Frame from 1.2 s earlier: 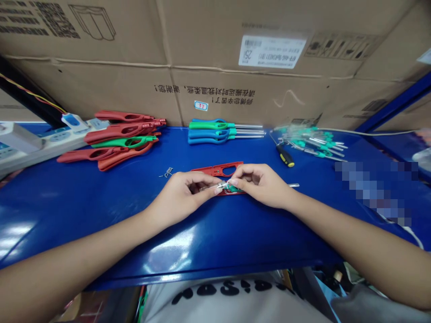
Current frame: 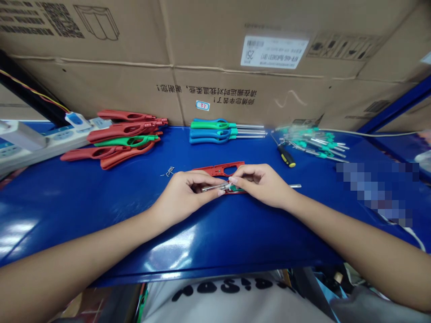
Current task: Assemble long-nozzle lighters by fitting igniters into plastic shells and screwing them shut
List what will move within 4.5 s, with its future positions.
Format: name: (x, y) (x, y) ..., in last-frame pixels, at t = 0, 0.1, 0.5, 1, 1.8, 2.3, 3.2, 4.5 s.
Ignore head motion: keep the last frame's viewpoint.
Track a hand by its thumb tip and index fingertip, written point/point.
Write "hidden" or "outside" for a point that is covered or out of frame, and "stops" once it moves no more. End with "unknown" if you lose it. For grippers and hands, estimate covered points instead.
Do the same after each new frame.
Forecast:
green igniter with long metal nozzle: (234, 188) (234, 188) (233, 187) (233, 188) (233, 188) (220, 191) (228, 184) (232, 188)
left hand: (224, 192)/(226, 184) (223, 192)/(226, 184) (223, 189)/(225, 183) (220, 189)/(222, 180) (215, 193)/(218, 192) (214, 194)/(217, 194) (213, 192)/(216, 193) (218, 203)/(236, 195)
right hand: (228, 182)/(231, 187) (227, 181)/(231, 187) (231, 180)/(231, 184) (230, 180)/(231, 183) (231, 178)/(231, 182) (235, 197)/(220, 194) (238, 207)/(222, 188) (244, 192)/(241, 192)

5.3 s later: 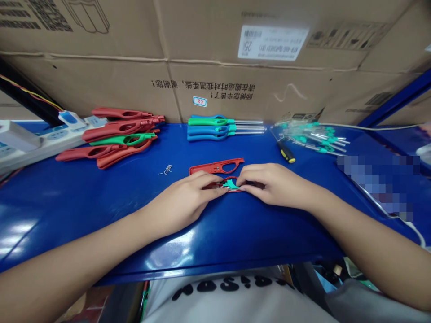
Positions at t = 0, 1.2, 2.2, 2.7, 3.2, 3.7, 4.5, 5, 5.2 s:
red plastic shell cover half: (216, 167) (228, 161) (226, 183) (225, 184) (225, 182) (224, 178) (220, 184) (218, 179) (217, 178)
left hand: (212, 196)/(232, 191) (214, 189)/(215, 182) (211, 194)/(218, 181) (210, 193)/(215, 184) (211, 192)/(217, 178) (213, 185)/(211, 180) (219, 194)/(217, 181) (218, 189)/(214, 179) (217, 190)/(212, 181)
right hand: (242, 188)/(239, 190) (248, 157)/(250, 158) (240, 191)/(236, 179) (238, 192)/(235, 178) (241, 189)/(232, 178) (237, 184)/(237, 179) (239, 196)/(227, 180) (241, 181)/(234, 172) (244, 177)/(238, 173)

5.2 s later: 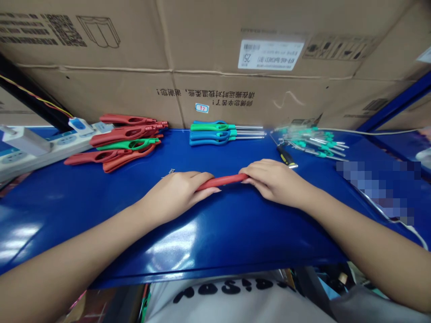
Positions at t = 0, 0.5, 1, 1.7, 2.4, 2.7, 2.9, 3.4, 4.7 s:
red plastic shell cover half: (219, 181) (215, 181) (215, 182) (205, 203) (219, 188) (217, 190) (214, 189) (221, 190) (221, 190)
green igniter with long metal nozzle: hidden (249, 173) (243, 177) (239, 189) (245, 180) (245, 182) (245, 182) (249, 181) (237, 186)
black and yellow screwdriver: (286, 158) (286, 158) (286, 158) (286, 158) (286, 158) (286, 158) (284, 155) (278, 149) (207, 157)
left hand: (219, 193)/(214, 184) (214, 187)/(211, 184) (215, 189)/(211, 188) (226, 189)/(216, 211) (219, 198)/(224, 183) (212, 197)/(216, 184) (207, 197)/(211, 184) (194, 205)/(212, 185) (206, 202)/(215, 190)
right hand: (245, 181)/(239, 177) (243, 182)/(240, 165) (244, 181)/(239, 178) (240, 190)/(238, 190) (244, 182)/(245, 181) (247, 181)/(251, 179) (258, 159)/(259, 166) (274, 154)/(277, 143) (220, 154)/(215, 153)

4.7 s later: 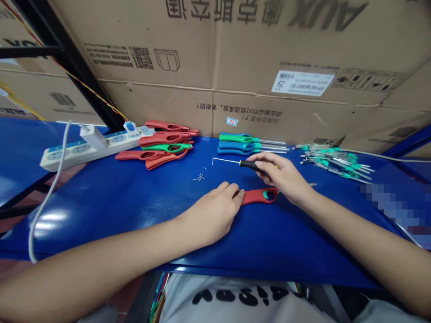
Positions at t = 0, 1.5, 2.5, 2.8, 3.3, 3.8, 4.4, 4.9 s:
red plastic shell cover half: (252, 196) (261, 196) (261, 196) (261, 195) (254, 197) (259, 196) (261, 202) (261, 204)
green igniter with long metal nozzle: (267, 195) (290, 186) (290, 186) (289, 186) (281, 189) (274, 192) (281, 200) (293, 195)
black and yellow screwdriver: (252, 164) (296, 157) (306, 163) (315, 165) (302, 172) (303, 161) (296, 168) (291, 173)
small metal screw: (213, 161) (245, 176) (252, 191) (257, 199) (259, 214) (259, 196) (256, 204) (257, 204)
left hand: (236, 206)/(244, 196) (249, 180)/(246, 180) (252, 194)/(252, 195) (255, 204)/(255, 206) (258, 220)/(260, 222) (250, 211)/(256, 191) (251, 214)/(259, 201) (254, 216)/(261, 207)
right hand: (254, 163)/(248, 162) (298, 143)/(291, 154) (303, 149)/(299, 160) (295, 161)/(288, 156) (276, 191)/(279, 146) (278, 176)/(299, 136) (271, 183)/(286, 145) (270, 191)/(274, 149)

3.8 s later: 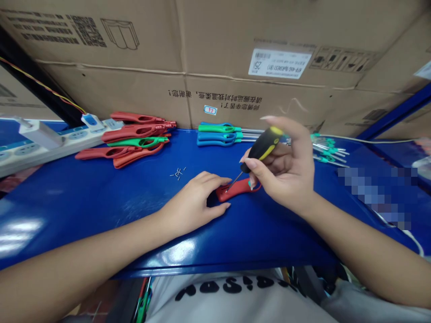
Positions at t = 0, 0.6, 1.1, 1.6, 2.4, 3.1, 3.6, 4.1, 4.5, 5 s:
red plastic shell cover half: (237, 188) (240, 195) (239, 196) (241, 196) stops
green igniter with long metal nozzle: (252, 183) (258, 190) (270, 185) (271, 184) (259, 192) (259, 192) (259, 192) (259, 191) (271, 184) (258, 192)
black and yellow screwdriver: (262, 148) (254, 157) (248, 163) (242, 164) (247, 163) (249, 158) (253, 164) (257, 169) (256, 162) (248, 160)
small metal screw: (227, 190) (225, 199) (225, 199) (227, 199) (229, 199) (230, 197) (230, 197) (230, 197) (231, 196) hidden
left hand: (228, 204)/(234, 184) (229, 207)/(237, 193) (231, 209)/(238, 199) (231, 209)/(235, 201) stops
right hand: (247, 166)/(266, 120) (241, 174)/(254, 132) (241, 183)/(239, 137) (241, 181)/(233, 140) (249, 168)/(237, 137) (261, 155)/(241, 126) (245, 172)/(245, 144) (251, 175)/(238, 154) (264, 158)/(243, 133) (254, 163)/(237, 130)

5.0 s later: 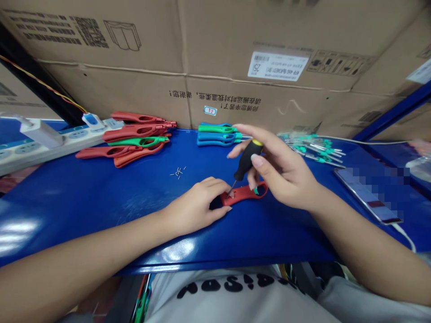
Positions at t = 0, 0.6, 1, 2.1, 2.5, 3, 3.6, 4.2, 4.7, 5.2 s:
green igniter with long metal nozzle: (257, 190) (257, 189) (269, 183) (257, 190) (257, 190) (270, 183) (257, 190) stops
black and yellow screwdriver: (248, 159) (253, 168) (255, 168) (254, 166) (254, 165) (246, 159) (251, 169) (246, 166) (245, 170) (243, 164)
right hand: (253, 162)/(237, 130) (258, 165)/(237, 149) (257, 167)/(241, 141) (245, 172)/(241, 152) (248, 166)/(240, 151) (258, 155)/(234, 135) (252, 168)/(239, 153) (252, 165)/(234, 143) (248, 172)/(233, 164) (254, 166)/(232, 144)

